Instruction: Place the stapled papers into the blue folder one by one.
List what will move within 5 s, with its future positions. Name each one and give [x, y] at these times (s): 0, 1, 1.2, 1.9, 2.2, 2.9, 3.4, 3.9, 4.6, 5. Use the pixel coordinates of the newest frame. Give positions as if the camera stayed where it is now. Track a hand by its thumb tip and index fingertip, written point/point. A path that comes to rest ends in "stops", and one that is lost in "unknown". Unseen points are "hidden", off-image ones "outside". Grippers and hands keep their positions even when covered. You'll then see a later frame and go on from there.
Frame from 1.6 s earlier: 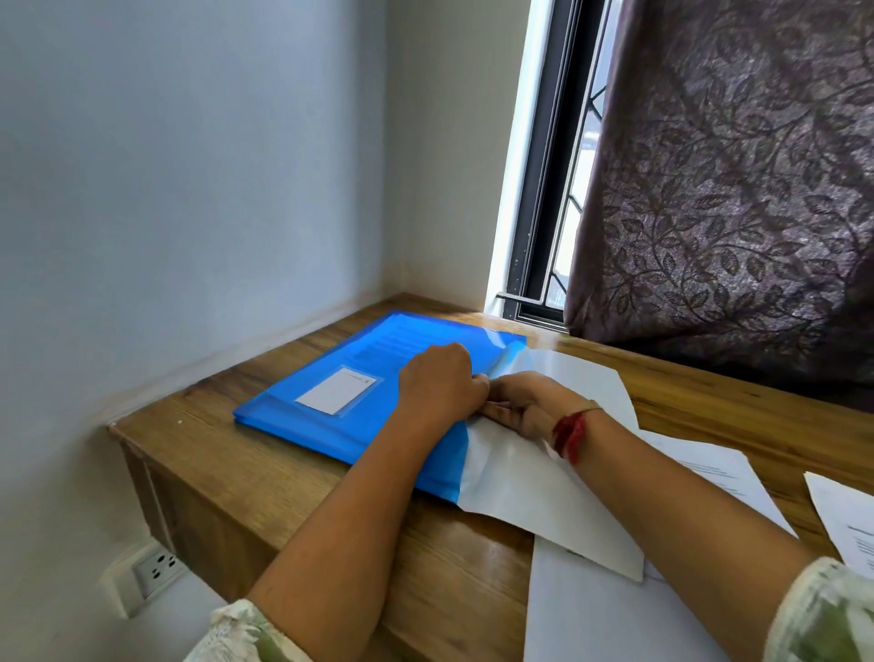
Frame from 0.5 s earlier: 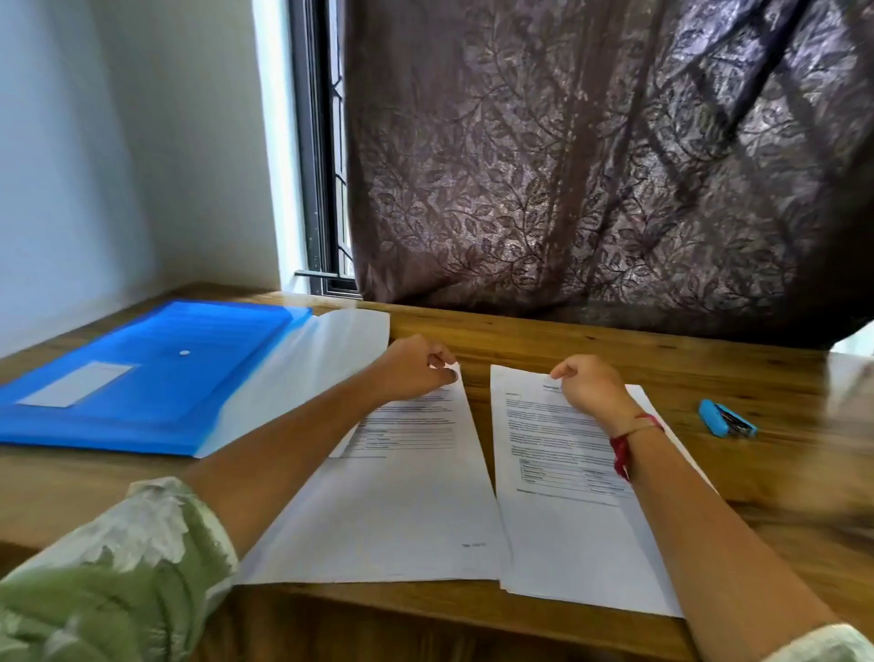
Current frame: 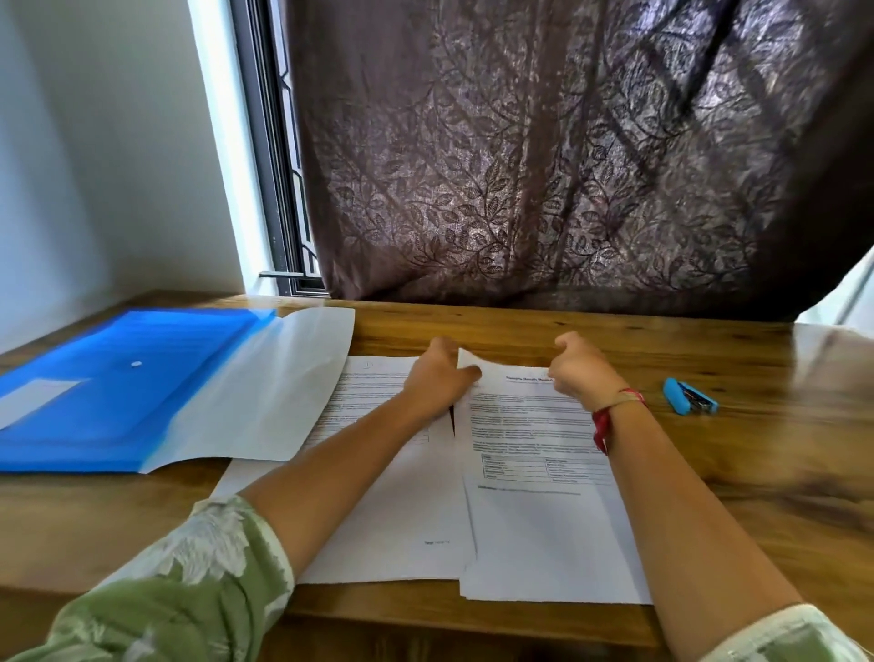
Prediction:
blue plastic folder with white flap: [116, 386] [116, 386] [116, 386] [83, 387] [79, 386] [101, 389] [106, 389] [108, 395] [117, 392] [124, 387]
stapled white printed papers: [544, 467] [557, 260] [522, 298] [398, 349] [346, 371] [341, 371] [320, 356] [293, 361] [252, 361] hidden
left hand: [482, 370]/[459, 346] [405, 288]/[415, 304] [394, 312]/[407, 323] [210, 367]/[191, 349] [187, 345]/[180, 337] [196, 332]/[187, 349] [213, 331]/[199, 348] [216, 364]/[201, 366] [229, 344]/[216, 351] [236, 343]/[221, 347]
right hand: [560, 366]/[558, 341] [605, 276]/[605, 258] [563, 309]/[563, 306] unknown

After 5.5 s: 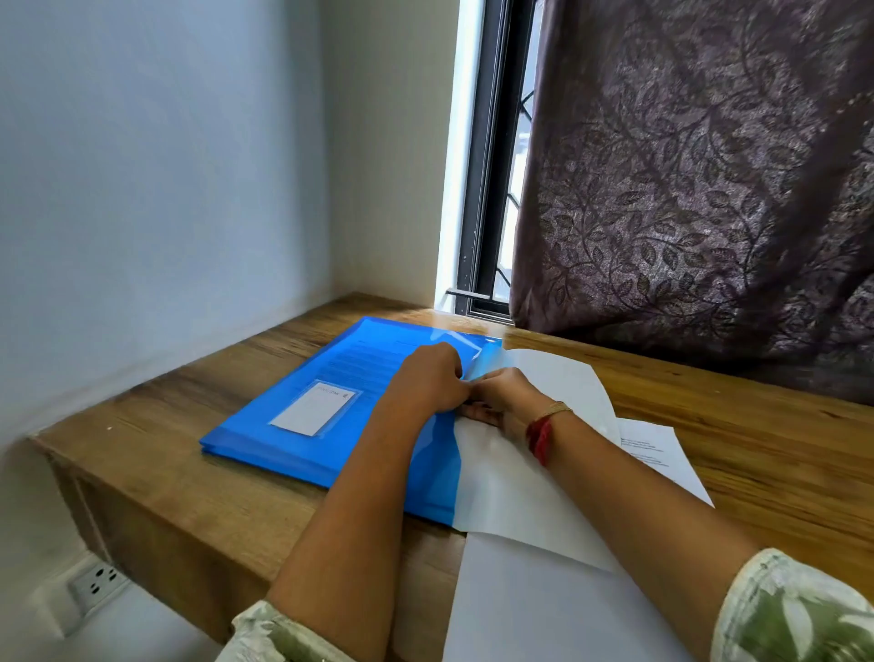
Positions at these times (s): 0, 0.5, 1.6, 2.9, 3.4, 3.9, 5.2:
stapled white printed papers: [580, 587] [580, 587] [629, 580] outside outside outside [703, 455]
left hand: [466, 381]/[449, 381] [468, 389]/[457, 377] [657, 509]/[642, 438] [774, 339]/[813, 339] [726, 205]/[712, 206] [621, 327]/[628, 296] [483, 404]/[449, 375]
right hand: [453, 397]/[455, 390] [519, 371]/[524, 380] [640, 435]/[659, 434] outside outside [828, 371]/[825, 332] [763, 468]/[704, 439]

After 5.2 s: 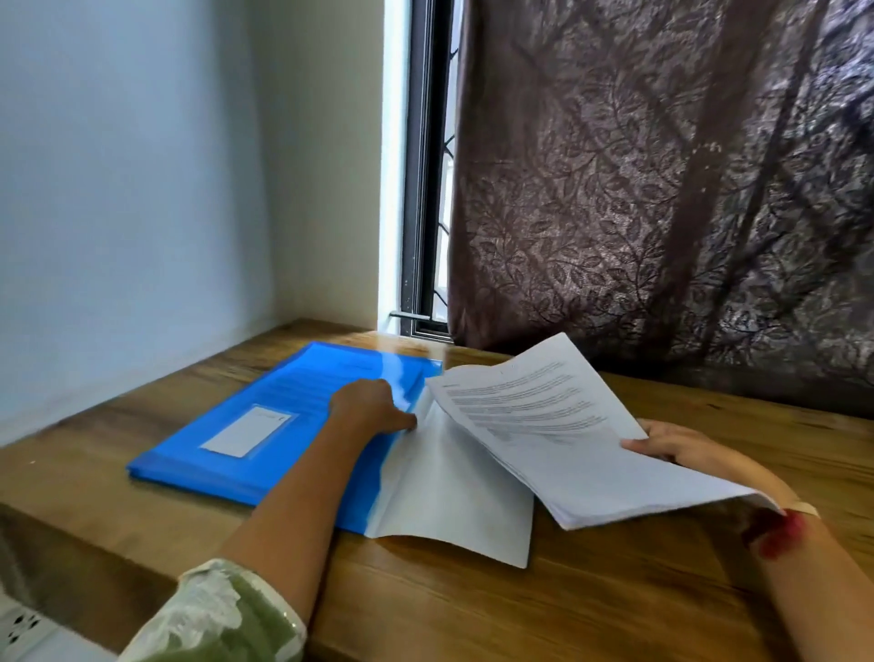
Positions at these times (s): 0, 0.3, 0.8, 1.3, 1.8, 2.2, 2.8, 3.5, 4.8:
blue plastic folder with white flap: [307, 423] [298, 425] [294, 431] [298, 440] [306, 441] [322, 443] [424, 462] [510, 468] [551, 492]
stapled white printed papers: [567, 440] [554, 472] [470, 431] [433, 418] hidden hidden hidden hidden hidden
left hand: [413, 416]/[384, 392] [374, 368]/[362, 383] [383, 373]/[368, 396] [396, 374]/[374, 392] [399, 381]/[380, 392] [414, 385]/[393, 406] [501, 423]/[468, 383] [564, 476]/[536, 424] [524, 459]/[534, 437]
right hand: [623, 449]/[597, 432] [604, 469]/[567, 448] [529, 418]/[518, 408] [475, 405]/[469, 391] [385, 408]/[381, 409] [413, 428]/[414, 425] [538, 442]/[536, 438] [677, 449]/[709, 461] [572, 453]/[565, 439]

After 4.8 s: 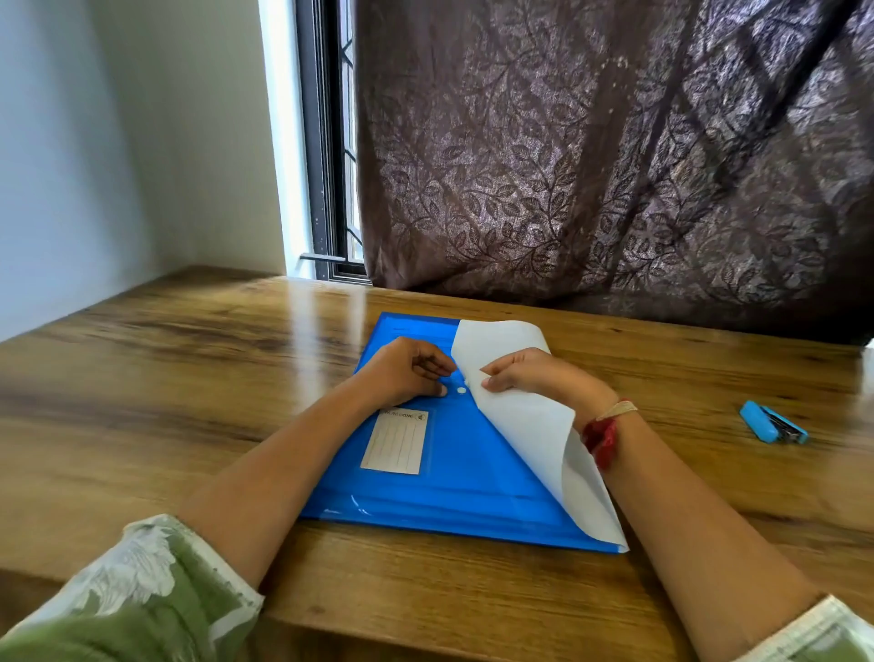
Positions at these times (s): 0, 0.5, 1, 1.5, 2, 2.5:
blue plastic folder with white flap: [462, 423] [461, 423] [456, 424] [450, 413] [395, 402] [313, 384]
left hand: [439, 395]/[449, 372] [442, 397]/[449, 357] [439, 392]/[448, 379] [421, 374]/[449, 373] [439, 400]/[406, 366] [349, 381]/[323, 347]
right hand: [483, 384]/[479, 372] [476, 380]/[468, 381] [440, 389]/[462, 392] [445, 399]/[472, 360] [449, 398]/[473, 376] [378, 372]/[402, 339]

